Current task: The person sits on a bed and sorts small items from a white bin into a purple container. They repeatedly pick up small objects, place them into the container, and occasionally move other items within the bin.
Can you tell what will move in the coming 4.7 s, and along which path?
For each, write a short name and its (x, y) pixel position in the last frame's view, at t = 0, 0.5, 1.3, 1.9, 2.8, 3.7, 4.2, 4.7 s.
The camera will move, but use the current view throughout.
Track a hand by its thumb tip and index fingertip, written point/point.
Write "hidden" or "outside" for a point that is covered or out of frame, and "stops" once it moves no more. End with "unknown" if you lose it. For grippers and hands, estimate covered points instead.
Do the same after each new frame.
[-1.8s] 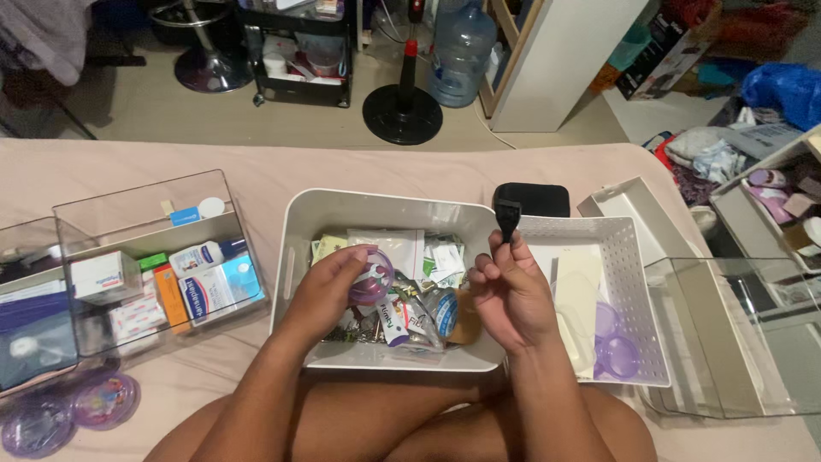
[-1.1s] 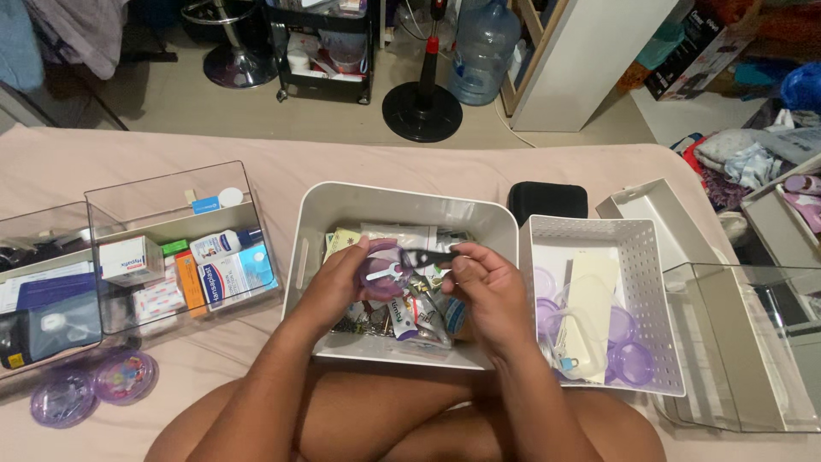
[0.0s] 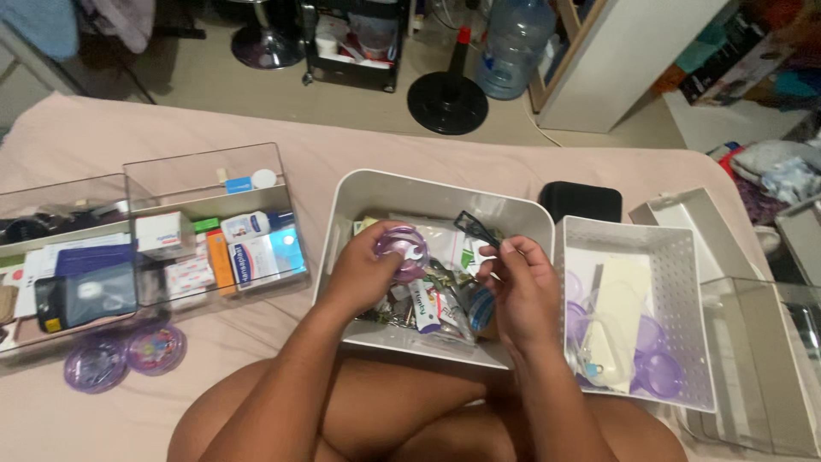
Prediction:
round purple container with small wrench: (403, 253) (402, 254) (416, 275) (422, 265) (480, 258) (263, 328) (246, 338) (254, 343)
small black plastic tool: (477, 230) (476, 229) (452, 236) (413, 234) hidden hidden hidden hidden
left hand: (399, 252)/(410, 230) (397, 258)/(408, 233) (433, 283)/(441, 258) (436, 254)/(433, 249) (39, 308)/(23, 297) (14, 288)/(2, 282) (23, 268)/(29, 256) (45, 260)/(40, 255)
right hand: (508, 246)/(506, 244) (508, 245)/(504, 242) (478, 254)/(474, 254) (444, 271)/(439, 249) (499, 264)/(499, 247) (262, 305)/(257, 287) (246, 313)/(243, 297) (264, 330)/(256, 312)

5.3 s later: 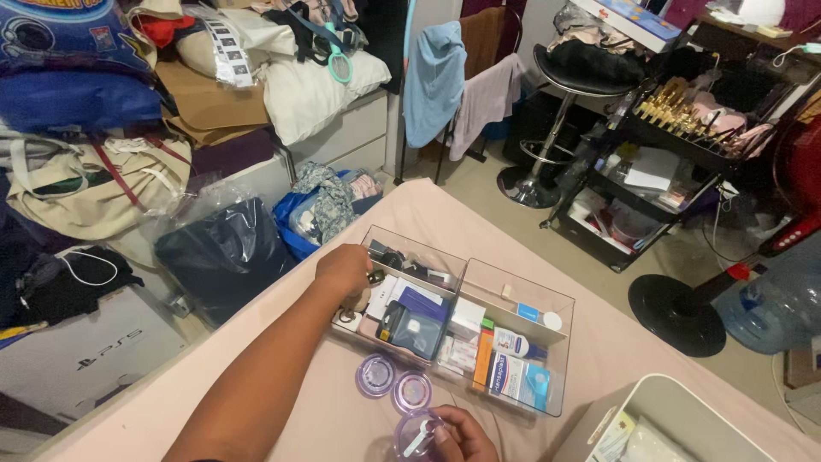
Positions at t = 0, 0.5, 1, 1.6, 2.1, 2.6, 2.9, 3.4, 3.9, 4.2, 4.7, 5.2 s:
round purple container with small wrench: (419, 436) (421, 439) (422, 439) (425, 418) outside (698, 407) (658, 414) (694, 427) (703, 434) (704, 437) (696, 435) (697, 434)
left hand: (359, 285)/(367, 271) (362, 270)/(363, 268) (370, 282)/(366, 277) (360, 305)/(353, 295) outside/(590, 455) (716, 461)/(704, 384) (678, 454)/(660, 378) outside/(696, 393) outside/(709, 400) outside/(710, 407) outside/(701, 406) outside/(700, 403)
right hand: (439, 431)/(434, 416) (441, 434)/(435, 417) (440, 433)/(435, 416) (446, 418)/(446, 398) outside outside outside outside outside outside outside outside

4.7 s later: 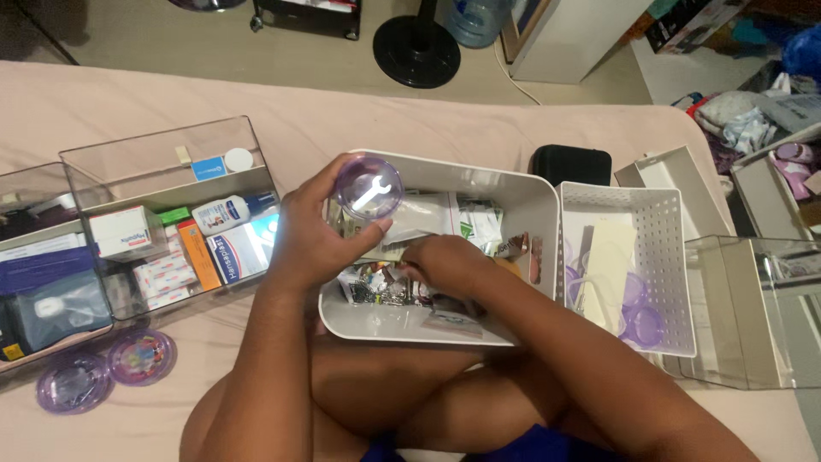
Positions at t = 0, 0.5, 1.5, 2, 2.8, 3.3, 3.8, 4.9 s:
round purple container with small wrench: (368, 187) (369, 186) (367, 186) (370, 184) (380, 194) (398, 216) (396, 216) (403, 226)
small flat metal piece: hidden hidden hidden hidden (432, 279) (439, 218) (454, 199) hidden
left hand: (387, 224)/(361, 156) (388, 222)/(361, 154) (387, 221)/(359, 152) (389, 220)/(364, 149) (395, 230)/(374, 160) (407, 258)/(390, 184) (406, 260)/(385, 185) (418, 268)/(399, 196)
right hand: (407, 274)/(404, 263) (437, 295)/(437, 294) (432, 306)/(431, 291) (418, 313)/(421, 305) (444, 293)/(430, 282) (445, 230)/(448, 210) (451, 203)/(445, 191) (433, 305)/(417, 304)

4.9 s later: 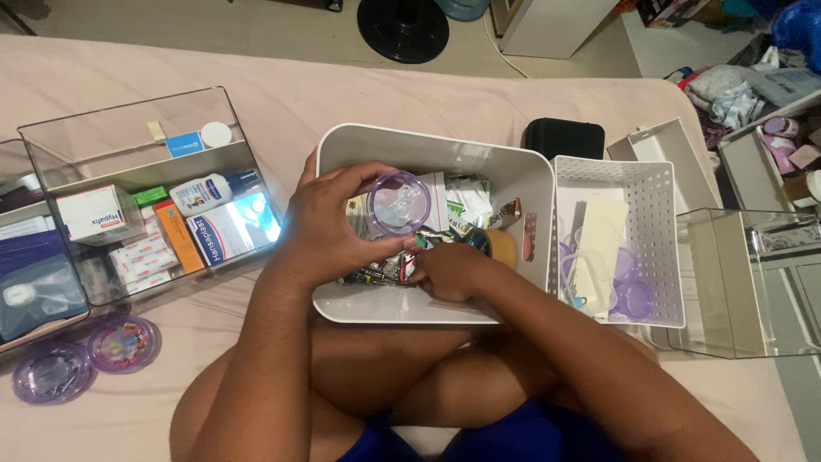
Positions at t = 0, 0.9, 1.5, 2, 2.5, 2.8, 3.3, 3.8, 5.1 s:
left hand: (414, 246)/(394, 172) (409, 239)/(388, 164) (410, 241)/(386, 164) (411, 241)/(386, 164) (412, 240)/(388, 164) (410, 240)/(387, 165) (407, 238)/(384, 165) stops
right hand: (428, 286)/(412, 285) (440, 257)/(440, 247) (448, 268)/(450, 258) (414, 258)/(414, 256) (455, 274)/(454, 275) (462, 281)/(446, 283) (424, 262)/(420, 259) (444, 300)/(440, 294) (452, 267)/(456, 256)

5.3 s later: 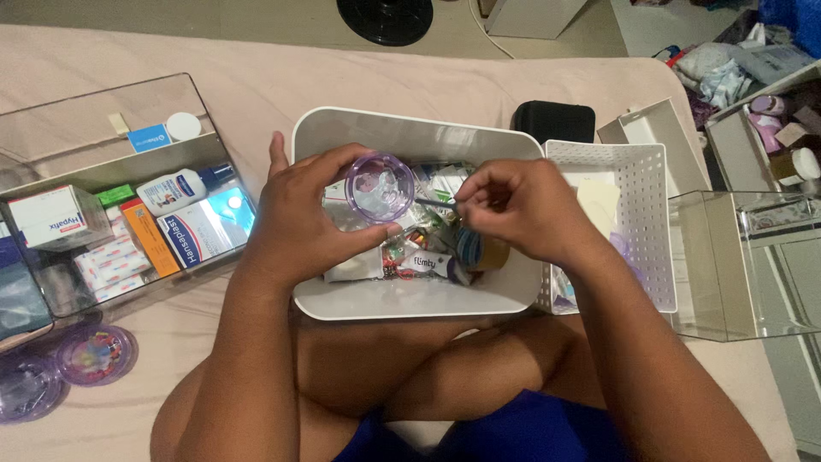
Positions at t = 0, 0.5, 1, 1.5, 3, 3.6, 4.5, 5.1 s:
round purple container with small wrench: (380, 189) (385, 192) (382, 196) (358, 171) (314, 146) (317, 148) stops
thin dark metal wrench: (436, 203) (425, 183) hidden hidden hidden hidden hidden hidden
clear zip bag with white contents: hidden hidden hidden hidden (415, 188) (428, 188) (423, 204) (444, 193)
left hand: (395, 235)/(367, 152) (397, 239)/(375, 161) (397, 243)/(370, 163) (382, 209)/(340, 137) (346, 188)/(290, 116) (348, 187)/(294, 113) (355, 192)/(301, 116) (356, 192)/(298, 114)
right hand: (462, 216)/(460, 209) (449, 163)/(444, 150) (418, 173)/(414, 160) (406, 282)/(389, 223) (370, 252)/(348, 224) (365, 223)/(355, 217) (352, 249)/(347, 244) (354, 283)/(347, 257)

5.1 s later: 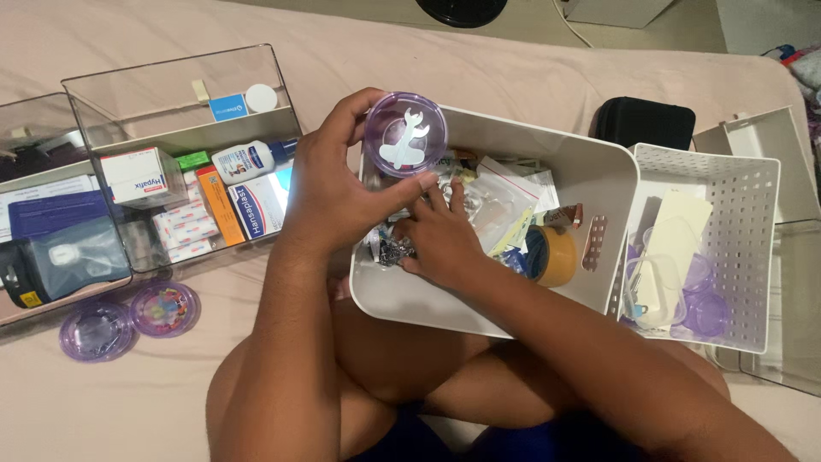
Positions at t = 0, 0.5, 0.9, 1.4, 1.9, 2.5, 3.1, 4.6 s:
round purple container with small wrench: (405, 133) (407, 138) (411, 144) (421, 149) (423, 150) (422, 149) (422, 148) (434, 182)
left hand: (434, 178)/(388, 93) (432, 183)/(391, 99) (438, 191)/(399, 102) (441, 200)/(413, 110) (441, 202)/(415, 113) (441, 200)/(417, 115) (444, 201)/(419, 115) (442, 226)/(432, 137)
right hand: (408, 269)/(404, 241) (426, 254)/(417, 255) (436, 254)/(424, 247) (448, 271)/(434, 229) (467, 242)/(449, 250) (436, 258)/(432, 242) (435, 248)/(432, 241) (458, 182)/(447, 166)

